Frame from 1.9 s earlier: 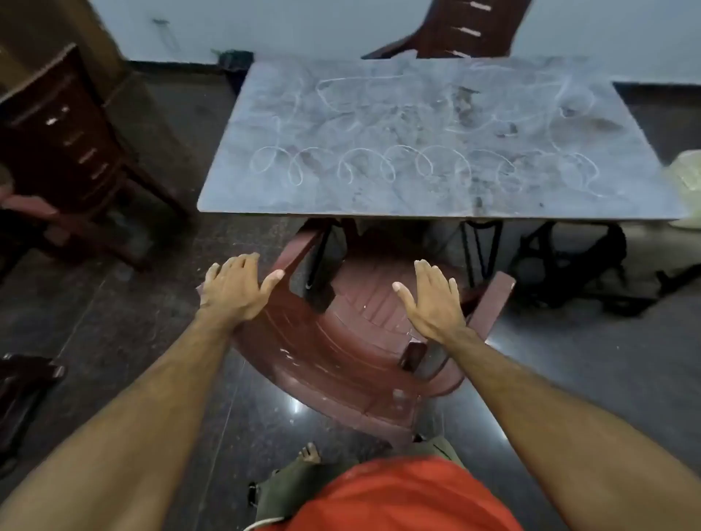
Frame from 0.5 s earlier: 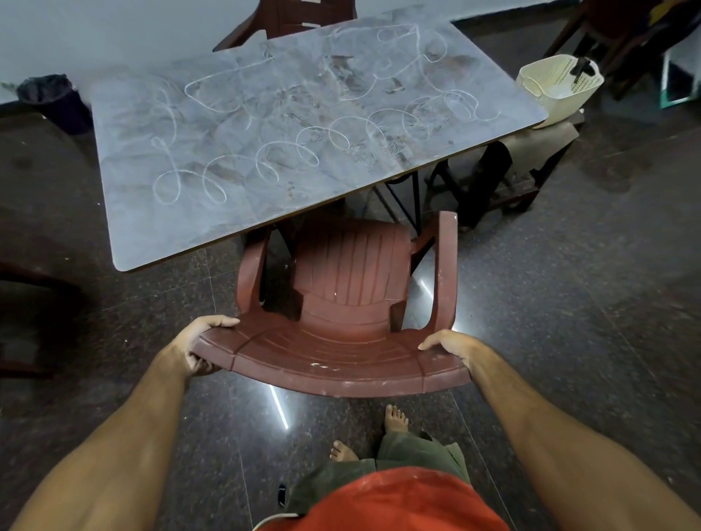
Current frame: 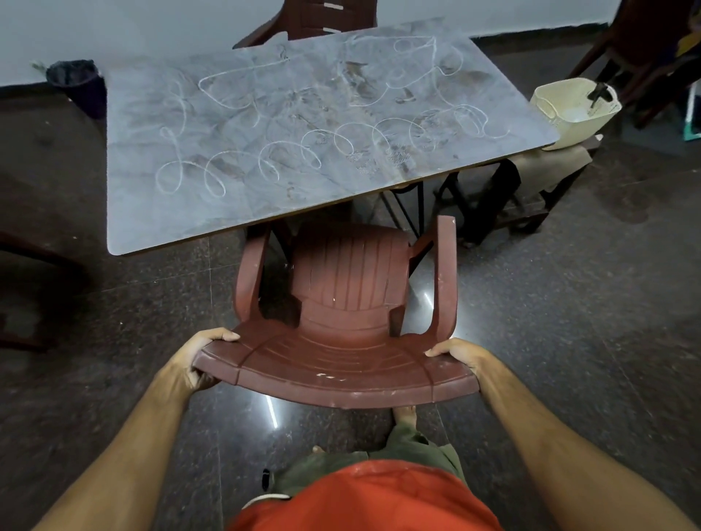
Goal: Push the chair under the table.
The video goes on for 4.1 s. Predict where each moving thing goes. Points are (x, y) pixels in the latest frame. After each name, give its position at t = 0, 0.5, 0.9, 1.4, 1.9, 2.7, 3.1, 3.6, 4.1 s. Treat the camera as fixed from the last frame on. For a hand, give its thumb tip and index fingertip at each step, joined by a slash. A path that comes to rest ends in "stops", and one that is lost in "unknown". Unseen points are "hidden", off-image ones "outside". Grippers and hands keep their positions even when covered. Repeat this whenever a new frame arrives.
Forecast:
maroon plastic armchair: (345, 320) (376, 295) (386, 275) (387, 273) (383, 270) (381, 270) (379, 269) stops
right hand: (429, 359)/(428, 360) (472, 296)/(472, 300) (484, 259)/(483, 263) (488, 252)/(488, 257) (487, 249)/(486, 252) (498, 233)/(486, 240) (506, 244)/(488, 250) (505, 232)/(492, 239) (504, 236)/(493, 239)

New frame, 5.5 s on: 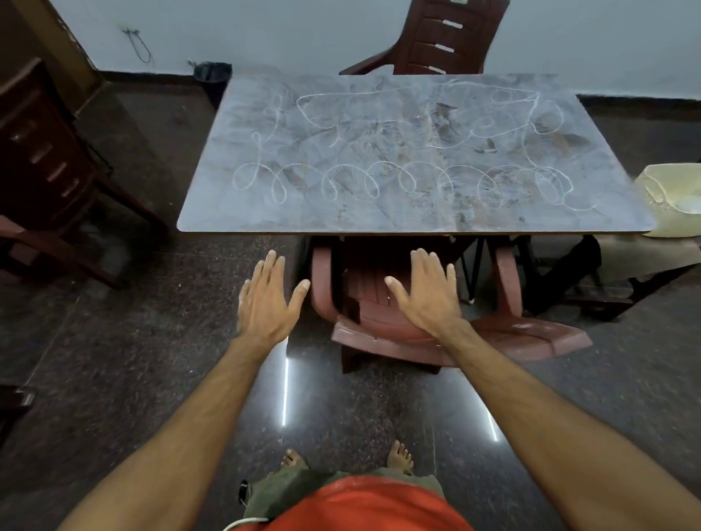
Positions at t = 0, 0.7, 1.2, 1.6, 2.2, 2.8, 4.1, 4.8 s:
left hand: (301, 280)/(277, 256) (105, 212)/(75, 183) (76, 141)/(54, 118) (92, 103)/(78, 82) (105, 52)/(104, 31) (153, 9)/outside outside outside
right hand: (390, 277)/(415, 251) (167, 201)/(194, 174) (120, 126)/(149, 111) (128, 94)/(157, 84) (143, 56)/(174, 55) (188, 22)/(214, 23) outside outside

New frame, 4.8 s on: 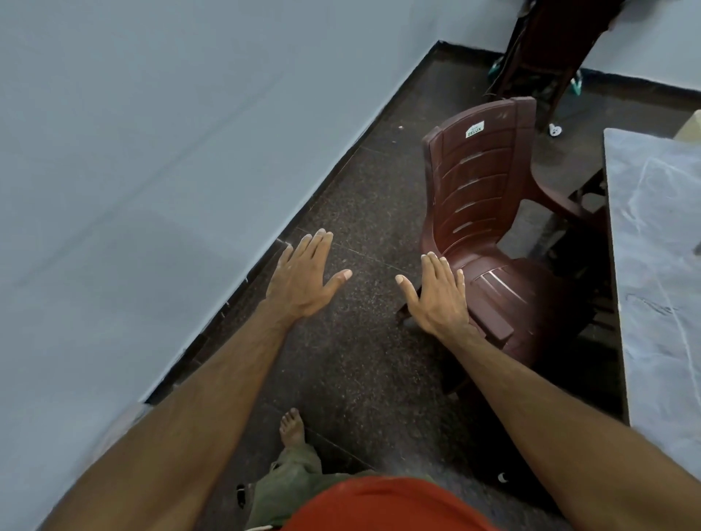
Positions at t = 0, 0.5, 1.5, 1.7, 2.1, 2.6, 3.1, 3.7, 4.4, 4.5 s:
maroon plastic armchair with a white sticker: (487, 241) (487, 241) (487, 241) (487, 241) (487, 241) (487, 241) (488, 226) (482, 216) (490, 208) (489, 207)
left hand: (347, 268)/(327, 232) (326, 191)/(328, 165) (397, 119)/(407, 103) (413, 113)/(425, 99) (436, 101)/(455, 90) (452, 98)/(476, 92) (499, 104)/(520, 103) (524, 133)/(531, 132) (523, 137)/(518, 140) (523, 137)/(517, 139)
right hand: (402, 276)/(428, 256) (382, 216)/(415, 211) (431, 149)/(456, 164) (438, 146)/(459, 169) (446, 151)/(459, 176) (448, 169)/(442, 193) (449, 189)/(438, 203) (447, 197)/(436, 209) (438, 189)/(431, 196) (437, 188)/(430, 196)

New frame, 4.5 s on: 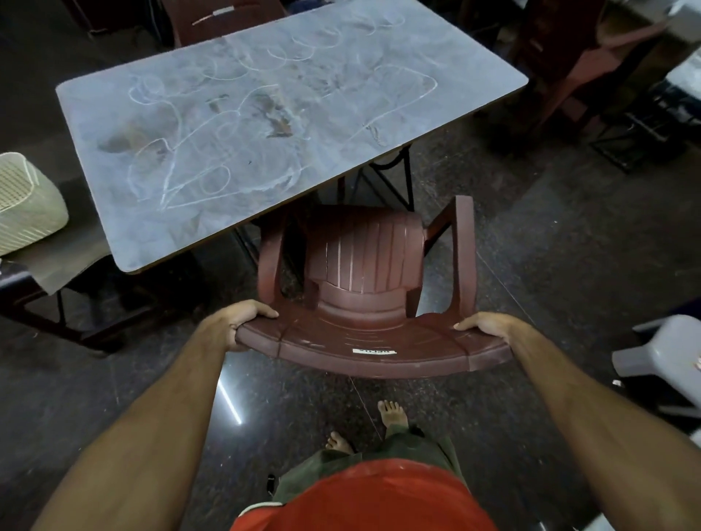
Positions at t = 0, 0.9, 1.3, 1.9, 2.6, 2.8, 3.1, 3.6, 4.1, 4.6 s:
maroon plastic armchair with a white sticker: (363, 301) (380, 287) (392, 264) (400, 248) stops
right hand: (455, 331)/(454, 339) (486, 301)/(482, 305) (499, 240)/(500, 244) (503, 216)/(503, 221) (503, 209)/(504, 214) (497, 200)/(499, 207) (509, 207)/(513, 211) (513, 207)/(512, 210) (508, 204)/(502, 197) (531, 230)/(500, 212)

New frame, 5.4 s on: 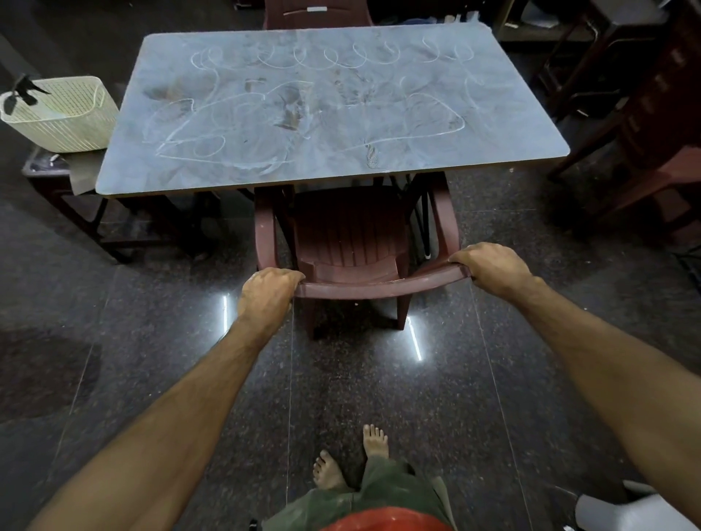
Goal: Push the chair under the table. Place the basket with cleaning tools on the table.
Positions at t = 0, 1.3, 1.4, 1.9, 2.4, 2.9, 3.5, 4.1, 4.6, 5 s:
left hand: (285, 297)/(300, 282) (285, 291)/(297, 282) (288, 290)/(297, 281) (281, 292)/(295, 276) (281, 290)/(290, 287) (284, 289)/(293, 285) (288, 288)/(296, 285) (280, 290)/(294, 276) (278, 294)/(239, 258) (145, 280)/(105, 254)
right hand: (475, 269)/(449, 260) (482, 269)/(474, 270) (481, 269)/(474, 271) (458, 291)/(468, 245) (484, 264)/(460, 250) (491, 265)/(466, 253) (492, 267)/(468, 257) (485, 268)/(467, 252) (368, 255)/(376, 223) (231, 242)/(251, 209)

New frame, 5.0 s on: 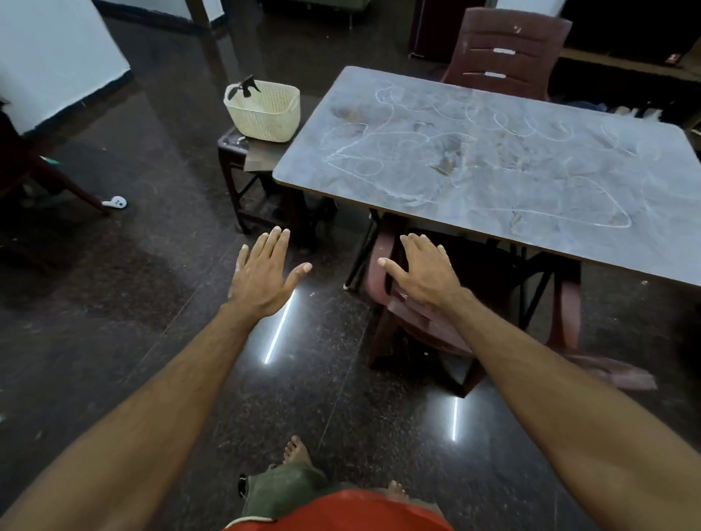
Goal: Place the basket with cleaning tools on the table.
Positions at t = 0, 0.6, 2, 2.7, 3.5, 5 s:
cream plastic basket with spray bottle and cloth: (264, 111) (264, 111) (264, 111) (263, 103) (263, 109) (335, 104)
left hand: (305, 263)/(282, 230) (178, 186)/(158, 164) (183, 72)/(177, 64) (223, 80)/(220, 79) (220, 77)/(221, 83) (287, 56)/(289, 64)
right hand: (381, 258)/(403, 235) (252, 182)/(279, 180) (232, 77)/(246, 83) (278, 86)/(289, 91) (289, 87)/(288, 92) (375, 79)/(368, 82)

